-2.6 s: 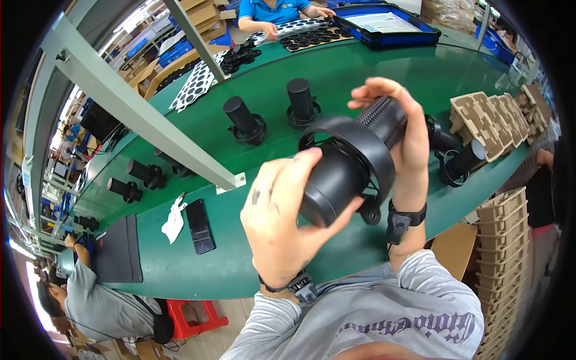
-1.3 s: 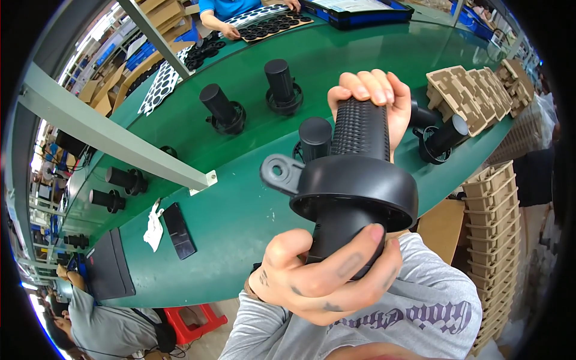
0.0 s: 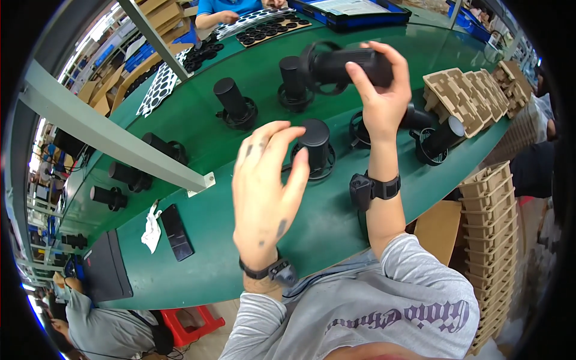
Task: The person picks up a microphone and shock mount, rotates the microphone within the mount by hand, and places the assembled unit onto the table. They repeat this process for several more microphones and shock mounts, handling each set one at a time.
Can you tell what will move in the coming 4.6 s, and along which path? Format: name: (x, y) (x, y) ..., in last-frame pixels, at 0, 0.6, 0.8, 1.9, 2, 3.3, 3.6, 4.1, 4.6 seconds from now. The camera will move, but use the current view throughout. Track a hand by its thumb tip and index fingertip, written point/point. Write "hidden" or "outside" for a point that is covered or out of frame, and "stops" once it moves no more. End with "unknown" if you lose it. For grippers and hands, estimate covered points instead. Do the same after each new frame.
black microphone with shock mount: (347, 68) (325, 106) (327, 106) (323, 108) stops
black microphone with shock mount: (293, 83) (293, 83) (293, 83) (318, 82) (315, 81) (277, 106) (276, 113) (286, 120) (247, 129)
black microphone with shock mount: (234, 103) (234, 103) (234, 103) (234, 103) (234, 103) (234, 103) (243, 169) (244, 131) (181, 140)
left hand: (302, 154)/(295, 130) (312, 154)/(306, 126) (311, 157)/(300, 128) (382, 327)/(392, 309) (378, 330)/(383, 319) (368, 348)/(375, 306) outside/(364, 319) outside/(348, 333) (322, 326)/(321, 282)
right hand: (349, 67)/(371, 45) (319, 108)/(315, 86) (322, 108)/(318, 85) (314, 71)/(315, 52) (319, 71)/(315, 53) (273, 105)/(235, 105) (261, 150)/(242, 151) (264, 149)/(245, 155) (253, 101)/(214, 81)

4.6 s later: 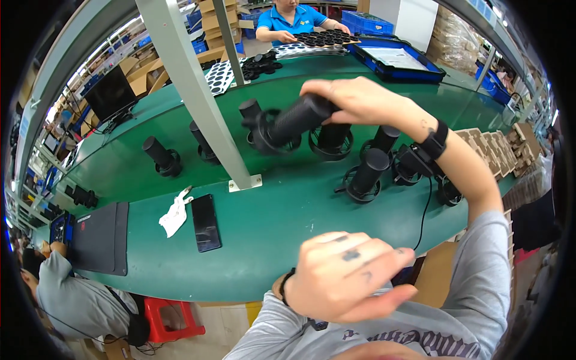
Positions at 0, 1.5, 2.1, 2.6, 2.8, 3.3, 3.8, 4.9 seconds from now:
black microphone with shock mount: (331, 138) (427, 225) (418, 204) (411, 205) (406, 213) (406, 224) (420, 233) (418, 215)
black microphone with shock mount: (288, 124) (439, 147) (431, 157) (413, 118) (416, 116) (417, 118) (415, 117) (422, 154)
left hand: (402, 290)/(403, 250) (412, 224)/(417, 188) (372, 216)/(355, 162) (370, 167)/(317, 119) (371, 165)/(318, 120) (375, 169)/(334, 119) (370, 166)/(335, 122) (403, 210)/(373, 161)
right hand: (332, 118)/(308, 91) (437, 136)/(387, 112) (447, 180)/(432, 113) (405, 192)/(390, 142) (390, 196)/(381, 154) (394, 198)/(377, 164) (410, 202)/(387, 163) (431, 126)/(393, 116)

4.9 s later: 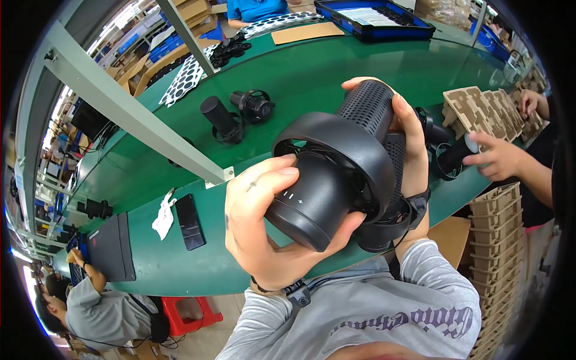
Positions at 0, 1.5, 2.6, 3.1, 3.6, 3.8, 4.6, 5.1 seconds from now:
black microphone with shock mount: (389, 211) (374, 198) (385, 219) (394, 236) hidden hidden hidden hidden
black microphone with shock mount: (337, 162) (318, 159) (339, 166) (348, 180) (360, 179) (361, 179) (362, 193) (365, 201)
left hand: (356, 213)/(284, 168) (310, 211)/(307, 167) (340, 224)/(360, 232) (354, 247)/(365, 258) (371, 259)/(381, 266) (372, 256)/(383, 267) (380, 261)/(363, 277) (386, 277)/(359, 275)
right hand: (399, 95)/(351, 86) (361, 90)/(334, 96) (387, 84)/(338, 82) (389, 93)/(336, 89) (410, 101)/(345, 88) (410, 108)/(352, 84) (405, 120)/(342, 97) (420, 136)/(345, 106)

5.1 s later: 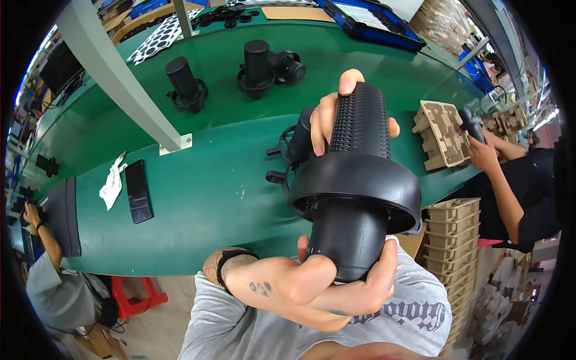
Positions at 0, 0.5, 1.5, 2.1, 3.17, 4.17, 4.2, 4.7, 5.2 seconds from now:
black microphone with shock mount: hidden hidden hidden hidden (408, 177) (342, 158) (342, 158) (347, 161) (351, 163)
black microphone with shock mount: (356, 183) (356, 184) (343, 178) (357, 185) (382, 135) stops
left hand: (364, 267)/(335, 263) (375, 282)/(340, 273) (360, 266)/(343, 266) (368, 276)/(357, 285) (309, 245)/(330, 230) (363, 236)/(311, 146) (363, 237)/(309, 146) (340, 224)/(336, 155) (324, 219)/(376, 204)
right hand: (409, 131)/(340, 85) (418, 134)/(348, 87) (412, 113)/(329, 86) (462, 93)/(430, 48) (456, 137)/(446, 113) (438, 93)/(414, 87) (437, 92)/(413, 87) (433, 89)/(407, 82) (431, 90)/(408, 82)

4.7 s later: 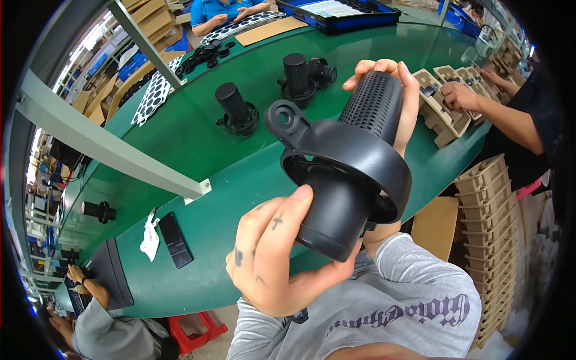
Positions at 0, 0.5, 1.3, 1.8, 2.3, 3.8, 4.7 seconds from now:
black microphone with shock mount: (351, 166) (356, 167) (364, 177) (356, 191) (313, 165) (322, 163) (322, 163)
black microphone with shock mount: (320, 71) (320, 71) (320, 71) (320, 71) (320, 71) (363, 49) (377, 83)
left hand: (342, 238)/(300, 187) (327, 235)/(357, 218) (367, 250)/(384, 259) (375, 264)/(381, 269) (239, 163)/(250, 160) (277, 169)/(285, 168) (217, 206)/(218, 186)
right hand: (406, 65)/(376, 70) (404, 68)/(377, 71) (396, 69)/(366, 71) (355, 79)/(355, 110) (320, 120)/(323, 130) (367, 50)/(368, 32) (361, 63)/(346, 39)

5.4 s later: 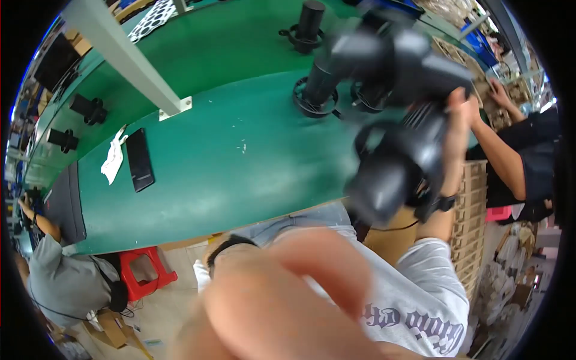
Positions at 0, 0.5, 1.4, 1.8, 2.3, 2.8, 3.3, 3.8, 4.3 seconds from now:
black microphone with shock mount: (398, 166) (361, 257) (362, 276) (363, 274) (373, 273) (369, 243) (363, 209) (364, 227) (363, 235)
black microphone with shock mount: (400, 61) (324, 199) (329, 226) (331, 225) (330, 231) (338, 237) (378, 136) (385, 150) (387, 159)
left hand: (350, 217)/(333, 160) (320, 228)/(295, 175) (320, 271)/(343, 273) (327, 275)/(348, 277) (329, 282)/(330, 284) (327, 280)/(355, 278) (354, 272)/(336, 214) (356, 269)/(349, 235) (349, 269)/(368, 255)
right hand: (454, 91)/(436, 70) (368, 175)/(336, 152) (372, 181)/(328, 154) (366, 178)/(326, 157) (364, 182)/(322, 159) (359, 187)/(320, 161) (410, 146)/(388, 135) (410, 152)/(390, 146) (412, 159)/(387, 155)

